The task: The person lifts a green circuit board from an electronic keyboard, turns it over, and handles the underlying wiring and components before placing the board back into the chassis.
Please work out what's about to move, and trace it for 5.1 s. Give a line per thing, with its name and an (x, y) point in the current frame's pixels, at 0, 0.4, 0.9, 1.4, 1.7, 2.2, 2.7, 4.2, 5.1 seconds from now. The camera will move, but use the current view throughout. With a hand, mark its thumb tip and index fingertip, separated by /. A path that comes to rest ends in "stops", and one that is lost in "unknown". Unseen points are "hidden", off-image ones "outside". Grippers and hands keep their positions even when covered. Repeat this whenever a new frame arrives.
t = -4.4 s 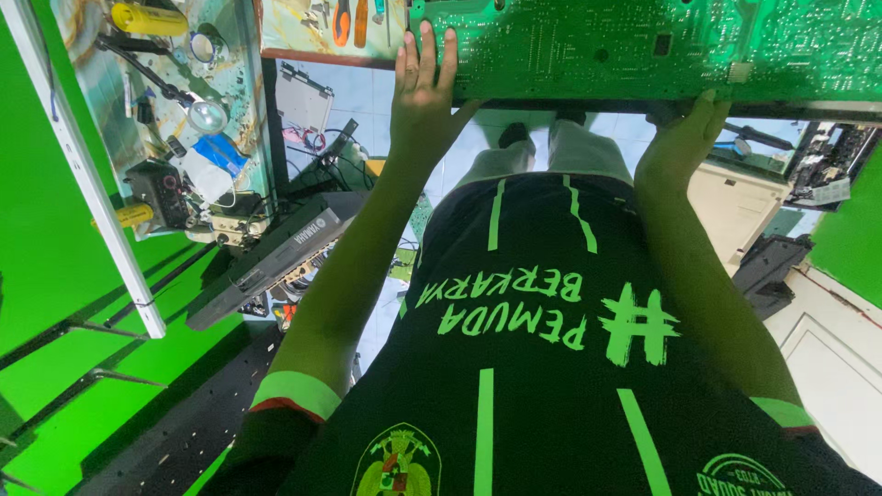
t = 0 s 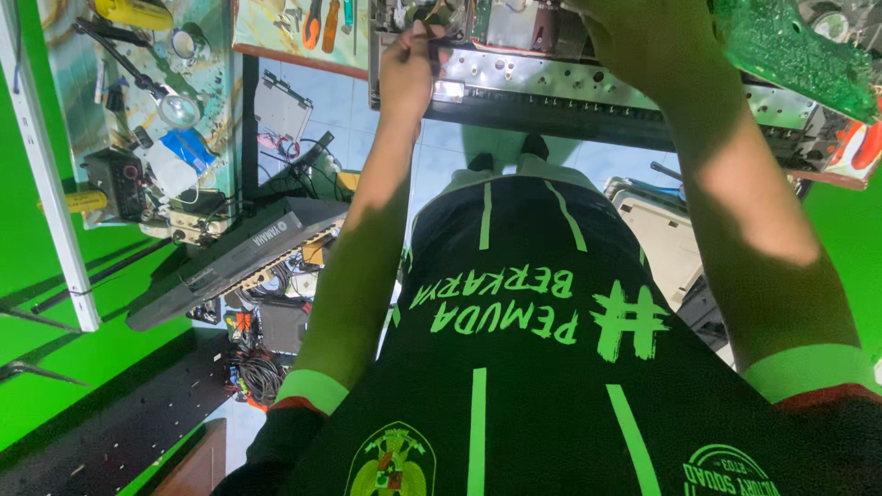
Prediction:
long green circuit board: hidden (509, 40) (512, 78) (525, 95) (529, 99) (534, 97) (533, 99) (536, 104) (523, 99)
shorter notched green circuit board: hidden (760, 74) (739, 110) stops
left hand: (423, 10)/(450, 21) (337, 51)/(403, 24) (367, 72)/(398, 54) (394, 94)/(425, 78) (401, 97)/(431, 83) (406, 103)/(427, 79) (408, 92)/(427, 103) (454, 19)/(461, 17) (461, 152)/(432, 91)

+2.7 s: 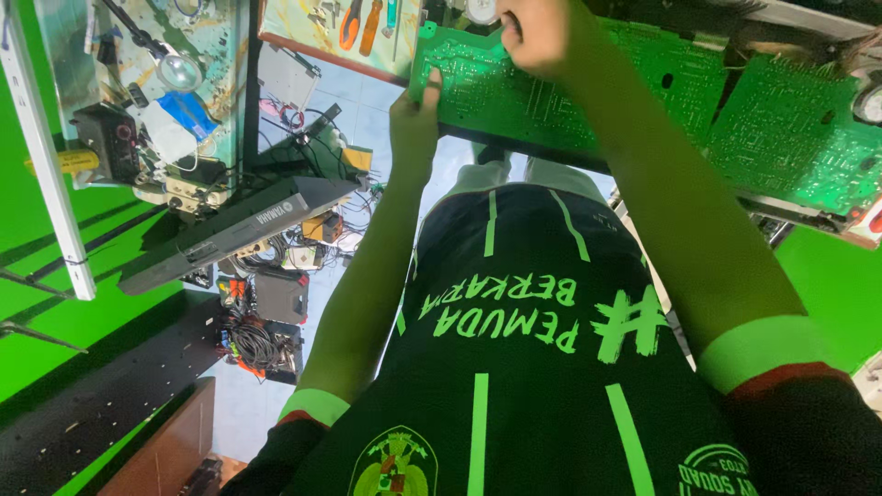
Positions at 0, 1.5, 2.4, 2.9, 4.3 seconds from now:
long green circuit board: (568, 91) (570, 96) (556, 88) (557, 77) (515, 81)
shorter notched green circuit board: (799, 135) (799, 135) (799, 135) (799, 135) (797, 154)
left hand: (435, 69)/(452, 81) outside (484, 139)/(462, 71) (472, 132)/(456, 64) (564, 145)/(588, 33)
right hand: (505, 25)/(502, 18) (500, 77)/(494, 47) (574, 160)/(618, 114) (578, 150)/(668, 95) (576, 134)/(649, 17)

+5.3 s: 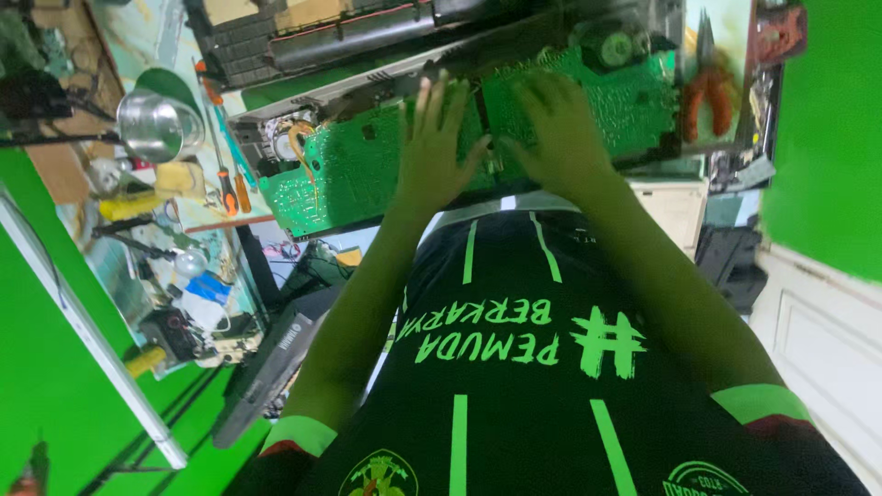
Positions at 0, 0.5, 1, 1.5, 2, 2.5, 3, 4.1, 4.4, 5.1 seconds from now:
shorter notched green circuit board: (576, 117) (566, 106) (553, 101) (555, 97) (555, 92) (553, 95) stops
left hand: (488, 140)/(458, 80) (522, 181)/(486, 93) (513, 175)/(484, 102) (505, 169)/(495, 121) (502, 164)/(499, 116) (500, 163)/(497, 117) (489, 169)/(494, 130) (475, 165)/(487, 128) (481, 161)/(486, 126) (492, 164)/(491, 128)
right hand: (506, 145)/(518, 83) (583, 171)/(595, 69) (585, 159)/(580, 72) (578, 153)/(577, 78) (575, 149)/(581, 71) (575, 152)/(576, 73) (575, 148)/(604, 94) (606, 139)/(599, 102) (612, 135)/(599, 100) (591, 144)/(600, 101)

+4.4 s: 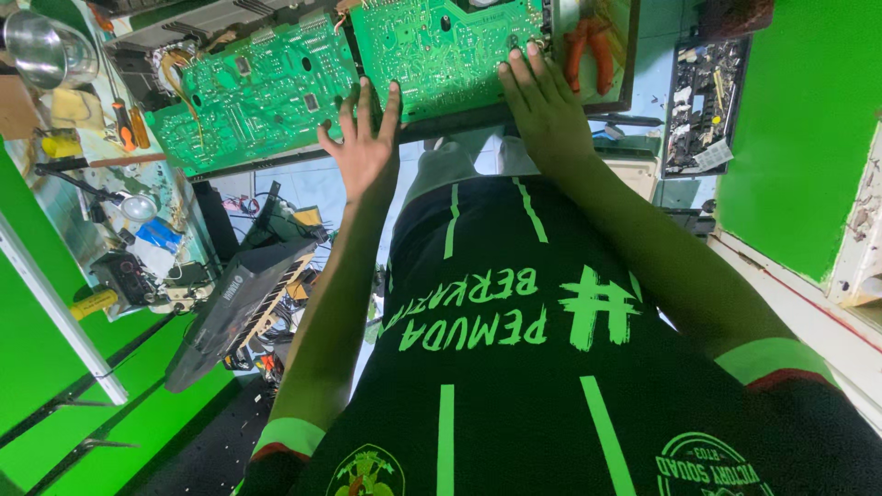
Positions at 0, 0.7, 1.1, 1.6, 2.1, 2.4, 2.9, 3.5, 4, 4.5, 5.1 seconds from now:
shorter notched green circuit board: (441, 58) (444, 54) (446, 55) (438, 61) (434, 61) (433, 64) (430, 70) stops
left hand: (393, 123)/(392, 84) (405, 127)/(396, 86) (393, 123)/(390, 89) (397, 127)/(387, 87) (493, 116)/outside (478, 126)/(505, 2) (479, 134)/(517, 43) (481, 138)/(514, 47) (488, 137)/(518, 48) (504, 140)/(514, 55) (502, 137)/(517, 54)
right hand: (523, 104)/(504, 63) (501, 112)/(505, 64) (506, 95)/(498, 61) (512, 105)/(494, 69) (507, 118)/(501, 83) (508, 121)/(495, 105) (505, 129)/(489, 110) (502, 128)/(491, 114) (503, 132)/(497, 116) (506, 132)/(528, 96) (505, 137)/(541, 76)

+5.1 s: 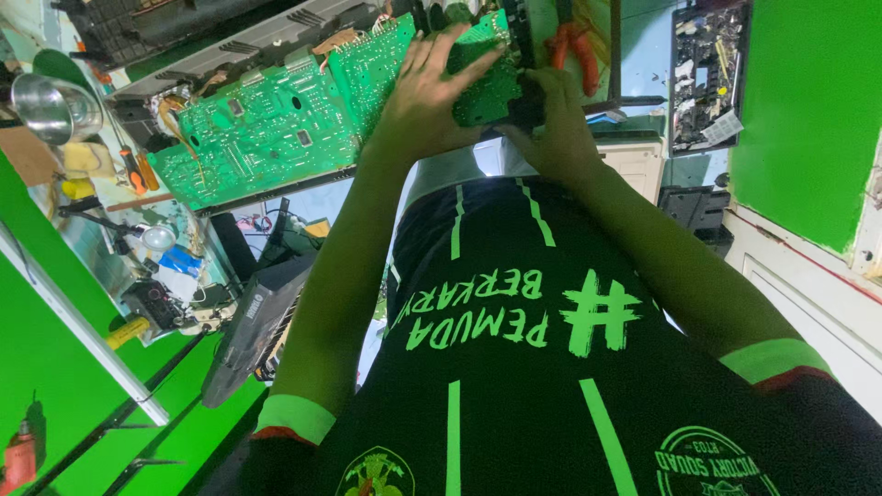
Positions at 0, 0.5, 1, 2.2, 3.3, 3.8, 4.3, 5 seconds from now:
shorter notched green circuit board: (416, 80) (416, 80) (423, 78) (420, 59) stops
left hand: (497, 136)/(501, 54) (490, 136)/(502, 59) (494, 134)/(511, 58) (467, 95)/(485, 8) (486, 106)/(497, 27) (491, 114)/(499, 37) (494, 109)/(502, 36) (493, 119)/(506, 47)
right hand: (501, 134)/(530, 70) (491, 144)/(531, 63) (503, 140)/(521, 51) (490, 142)/(529, 55) (493, 134)/(535, 47) (495, 139)/(532, 51) stops

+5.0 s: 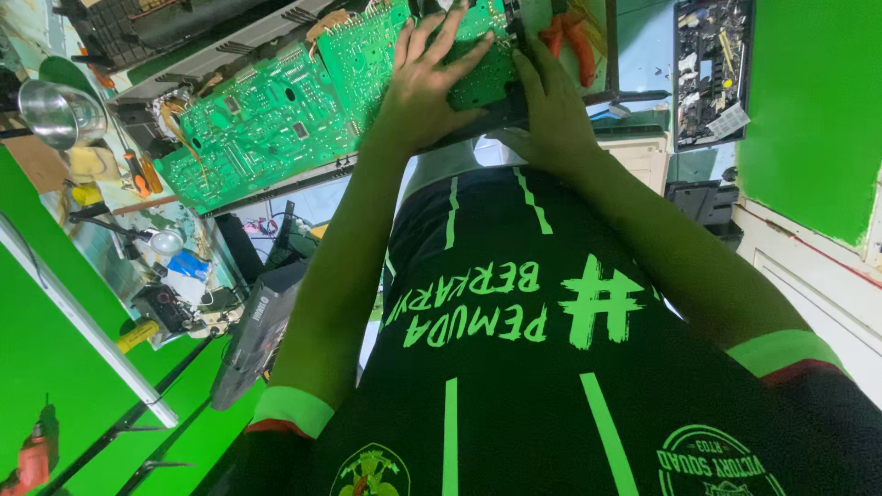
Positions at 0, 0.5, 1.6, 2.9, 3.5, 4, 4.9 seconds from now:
long green circuit board: (254, 135) (254, 135) (254, 135) (254, 135) (229, 105) (208, 100) (153, 71)
shorter notched green circuit board: (411, 63) (411, 62) (470, 11) (470, 11) (454, 19) (440, 14) outside
left hand: (484, 116)/(493, 42) (489, 119)/(490, 36) (407, 147)/(409, 143) (414, 135)/(419, 126) (397, 109)/(384, 106) (336, 108)/(333, 108) (304, 48)/(283, 58)
right hand: (488, 136)/(520, 50) (493, 136)/(521, 46) (539, 101)/(539, 74) (510, 95)/(513, 37) (517, 70)/outside (518, 57)/outside outside

